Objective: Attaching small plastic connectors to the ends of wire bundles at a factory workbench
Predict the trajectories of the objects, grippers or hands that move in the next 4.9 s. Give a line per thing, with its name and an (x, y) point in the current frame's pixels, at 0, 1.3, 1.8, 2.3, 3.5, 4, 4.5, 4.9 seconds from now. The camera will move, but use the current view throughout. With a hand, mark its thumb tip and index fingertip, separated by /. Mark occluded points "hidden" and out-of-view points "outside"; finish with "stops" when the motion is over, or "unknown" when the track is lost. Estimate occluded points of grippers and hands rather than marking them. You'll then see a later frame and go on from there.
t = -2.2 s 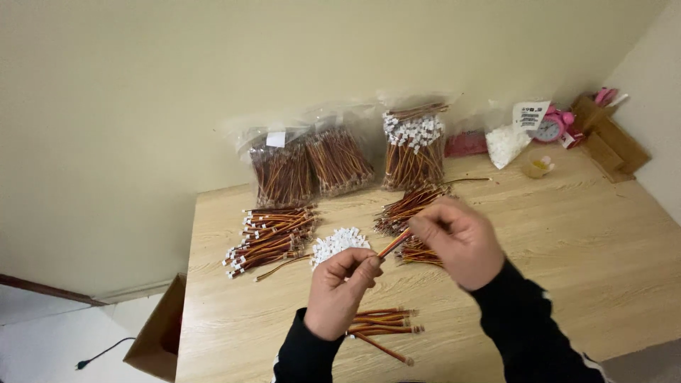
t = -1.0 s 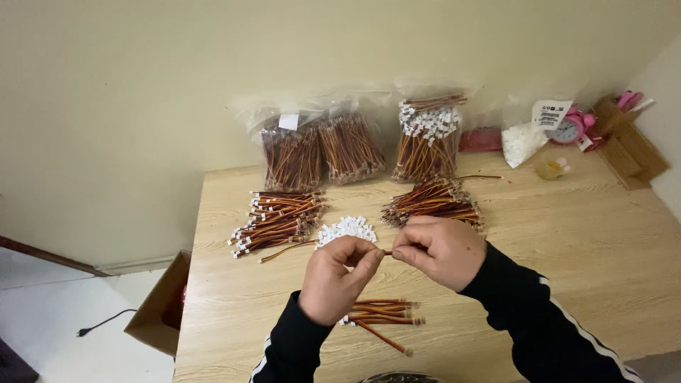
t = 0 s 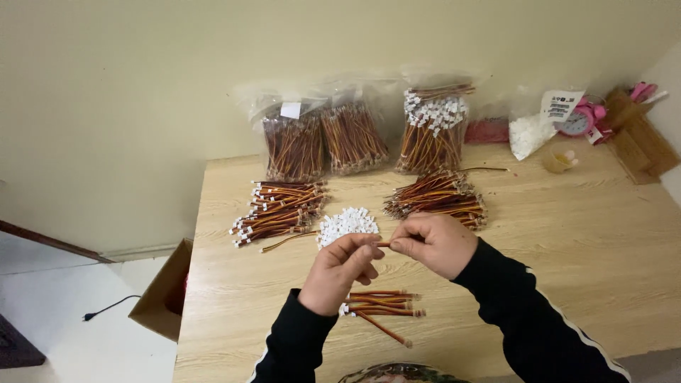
red-orange wire bundle: (402, 245) (410, 269) (423, 259) (428, 245) (409, 221) (402, 256) (397, 258) (399, 262)
small white plastic connector: hidden hidden hidden hidden (378, 216) (364, 250) (358, 257) (355, 252)
left hand: (370, 249)/(378, 242) (353, 258)/(351, 253) (372, 235)/(373, 236) (369, 235)/(369, 236) (367, 219)/(371, 215) (360, 251)/(365, 239) (353, 258)/(359, 246) (360, 266)/(353, 246)
right hand: (390, 245)/(395, 249) (398, 269)/(402, 272) (414, 258)/(414, 264) (411, 242)/(410, 248) (397, 219)/(400, 230) (390, 254)/(398, 263) (386, 258)/(392, 268) (386, 261)/(396, 272)

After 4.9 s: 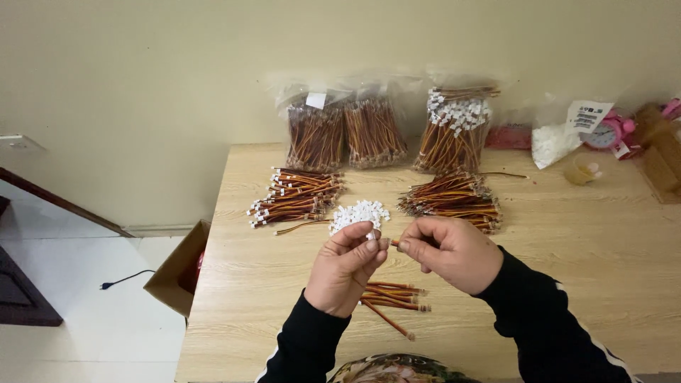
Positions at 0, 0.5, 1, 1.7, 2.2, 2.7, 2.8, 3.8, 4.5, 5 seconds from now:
small white plastic connector: (371, 235) (381, 245) stops

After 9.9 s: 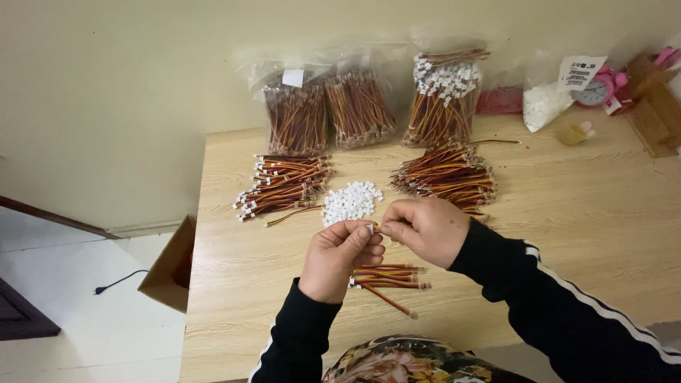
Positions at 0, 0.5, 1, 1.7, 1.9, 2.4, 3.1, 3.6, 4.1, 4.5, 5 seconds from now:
red-orange wire bundle: (411, 226) (409, 224) (386, 238) (387, 255) stops
red-orange wire bundle: hidden hidden hidden hidden hidden hidden (440, 202) (426, 203) (421, 194) (406, 227) (403, 248)
left hand: (367, 229)/(373, 226) (367, 229)/(373, 224) (365, 238)/(366, 237) (342, 262)/(336, 252) (350, 262)/(349, 252) (354, 257)/(352, 250) (430, 216)/(432, 202) (400, 219)/(404, 221) (373, 225)/(376, 227) (381, 231)/(385, 232) (383, 249)/(383, 254)
right hand: (383, 229)/(389, 233) (378, 229)/(388, 232) (388, 232)/(391, 230) (485, 227)/(485, 222) (472, 210)/(469, 211) (468, 208)/(472, 212) (433, 209)/(433, 194) (449, 191)/(449, 196) (469, 169)/(479, 148) (390, 224)/(397, 226) (388, 246)/(392, 247)

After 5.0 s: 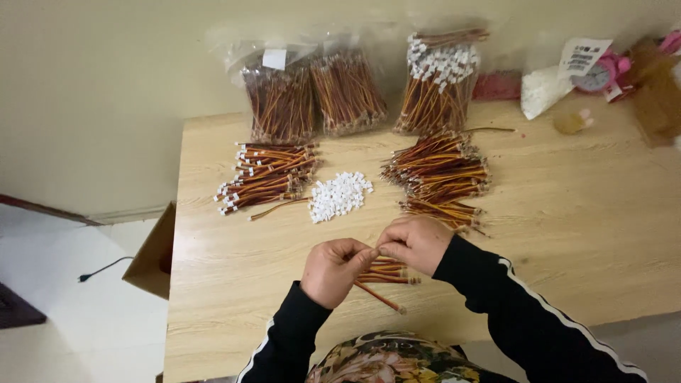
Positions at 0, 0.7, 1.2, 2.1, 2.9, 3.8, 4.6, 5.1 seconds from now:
red-orange wire bundle: (394, 251) (406, 244) (417, 229) (393, 247) (394, 252) (396, 242) (403, 244) (404, 244)
left hand: (373, 252)/(374, 257) (365, 206)/(364, 198) (371, 203)/(366, 199) (349, 235)/(351, 233) (354, 247)/(357, 231) (352, 246)/(359, 232) (354, 249)/(358, 235) (352, 253)/(353, 240)
right hand: (379, 250)/(383, 250) (394, 244)/(397, 249) (407, 226)/(411, 235) (383, 246)/(389, 254) (385, 253)/(392, 259) (382, 247)/(388, 251) stops

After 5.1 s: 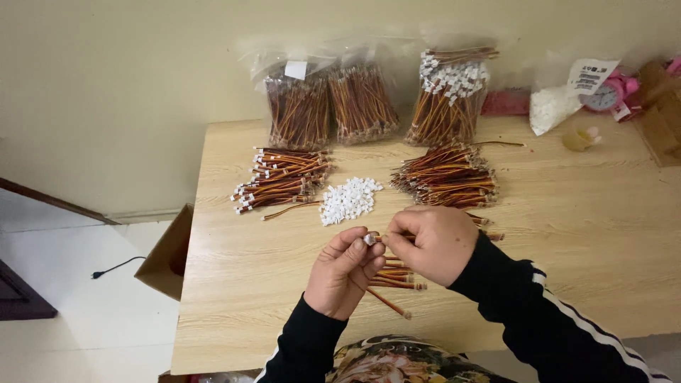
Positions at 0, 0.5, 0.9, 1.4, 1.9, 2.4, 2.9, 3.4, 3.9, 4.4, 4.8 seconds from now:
left hand: (363, 245)/(364, 233) (364, 244)/(366, 233) (370, 244)/(371, 233) (373, 243)/(374, 233) stops

